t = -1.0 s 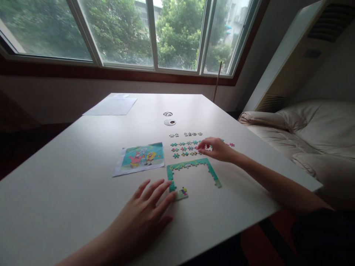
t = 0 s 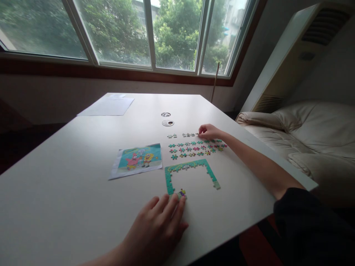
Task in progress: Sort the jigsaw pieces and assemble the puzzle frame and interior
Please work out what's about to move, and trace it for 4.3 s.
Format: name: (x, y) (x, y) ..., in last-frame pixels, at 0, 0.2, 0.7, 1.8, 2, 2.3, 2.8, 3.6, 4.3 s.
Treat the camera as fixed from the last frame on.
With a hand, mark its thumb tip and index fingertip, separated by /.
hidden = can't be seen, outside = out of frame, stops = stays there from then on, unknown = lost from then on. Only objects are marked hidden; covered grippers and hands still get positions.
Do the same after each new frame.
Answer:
yellow and green edge puzzle piece: (198, 134) (196, 142) (188, 194) stops
left hand: (185, 218)/(186, 200) (183, 217)/(186, 200) (182, 217)/(185, 201) (182, 218)/(185, 198) (184, 221)/(190, 205) (184, 230)/(192, 213) (183, 230)/(192, 213) (185, 231)/(192, 215) (187, 231)/(193, 215)
right hand: (198, 136)/(199, 134) (197, 147)/(197, 143) (191, 196)/(189, 193) (199, 192)/(193, 186) (213, 182)/(200, 164) (218, 187)/(201, 160) stops

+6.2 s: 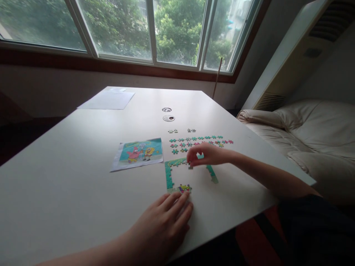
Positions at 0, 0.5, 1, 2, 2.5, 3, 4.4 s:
blue and pale green edge puzzle piece: (190, 166) (192, 186) stops
left hand: (187, 221)/(194, 208) (188, 221)/(194, 208) (187, 219)/(194, 206) (192, 224)/(198, 208) stops
right hand: (192, 167)/(189, 164) (194, 187)/(191, 186) (193, 186)/(191, 187) (196, 144)/(195, 145) (194, 133)/(194, 130) (195, 133)/(194, 130) (194, 138)/(194, 136)

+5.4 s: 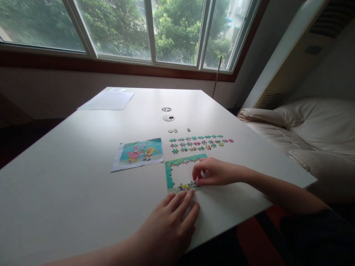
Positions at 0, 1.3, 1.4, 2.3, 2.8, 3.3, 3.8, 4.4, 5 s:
dark patterned edge puzzle piece: (189, 130) (189, 130) (189, 130) (189, 129) (199, 162) (203, 184) stops
right hand: (198, 185)/(197, 183) (192, 134)/(190, 129) (191, 134)/(189, 128) (190, 135)/(188, 130) (201, 163)/(199, 158) (205, 186)/(202, 182) (205, 183)/(201, 181) (206, 185)/(203, 181) (199, 166)/(198, 165)

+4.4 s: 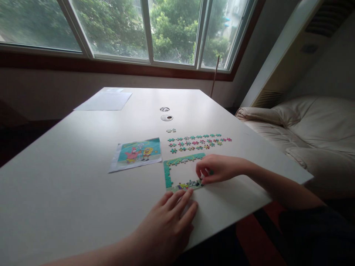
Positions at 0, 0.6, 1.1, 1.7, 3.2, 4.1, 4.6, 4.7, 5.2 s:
wide pale green edge puzzle piece: (169, 131) (169, 131) (169, 131) (169, 130) (204, 178) stops
left hand: (191, 223)/(198, 206) (193, 224)/(198, 205) (211, 227)/(212, 202) (209, 225)/(212, 202) (203, 212)/(208, 198) (205, 212)/(208, 198) (207, 212)/(208, 195) (210, 215)/(209, 193) (213, 222)/(209, 194)
right hand: (204, 184)/(201, 179) (198, 165)/(196, 164) (174, 131)/(173, 129) (170, 134)/(170, 130) (206, 179)/(203, 178) (207, 183)/(205, 177) (208, 184)/(205, 178) (209, 183)/(206, 177) (196, 139)/(195, 138)

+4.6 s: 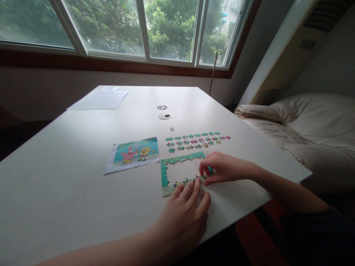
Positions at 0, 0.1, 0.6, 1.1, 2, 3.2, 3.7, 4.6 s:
narrow pale green edge puzzle piece: (172, 129) (172, 129) (172, 129) (172, 129) (180, 138) (211, 173) (209, 177) (208, 177)
left hand: (206, 213)/(207, 195) (209, 216)/(207, 193) (212, 223)/(208, 194) (213, 223)/(210, 198) (212, 221)/(210, 198) stops
right hand: (207, 184)/(204, 178) (208, 183)/(204, 177) (194, 138)/(194, 137) (173, 133)/(172, 129) (182, 141)/(180, 138) (212, 176)/(209, 171) (211, 181)/(208, 176) (213, 182)/(210, 177)

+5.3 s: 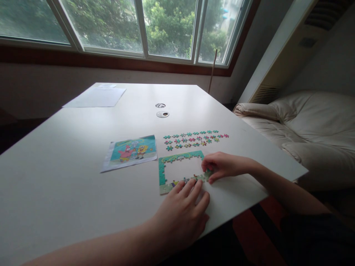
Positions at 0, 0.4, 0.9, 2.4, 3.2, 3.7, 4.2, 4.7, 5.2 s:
left hand: (207, 216)/(208, 196) (207, 216)/(208, 197) (207, 217)/(208, 198) (160, 183)/(160, 161) (149, 178)/(141, 161) (146, 179)/(141, 166) (146, 178)/(144, 167) (147, 180)/(146, 167) (152, 186)/(162, 175)
right hand: (210, 183)/(206, 173) (209, 183)/(205, 174) (210, 179)/(205, 170) (212, 180)/(199, 152) stops

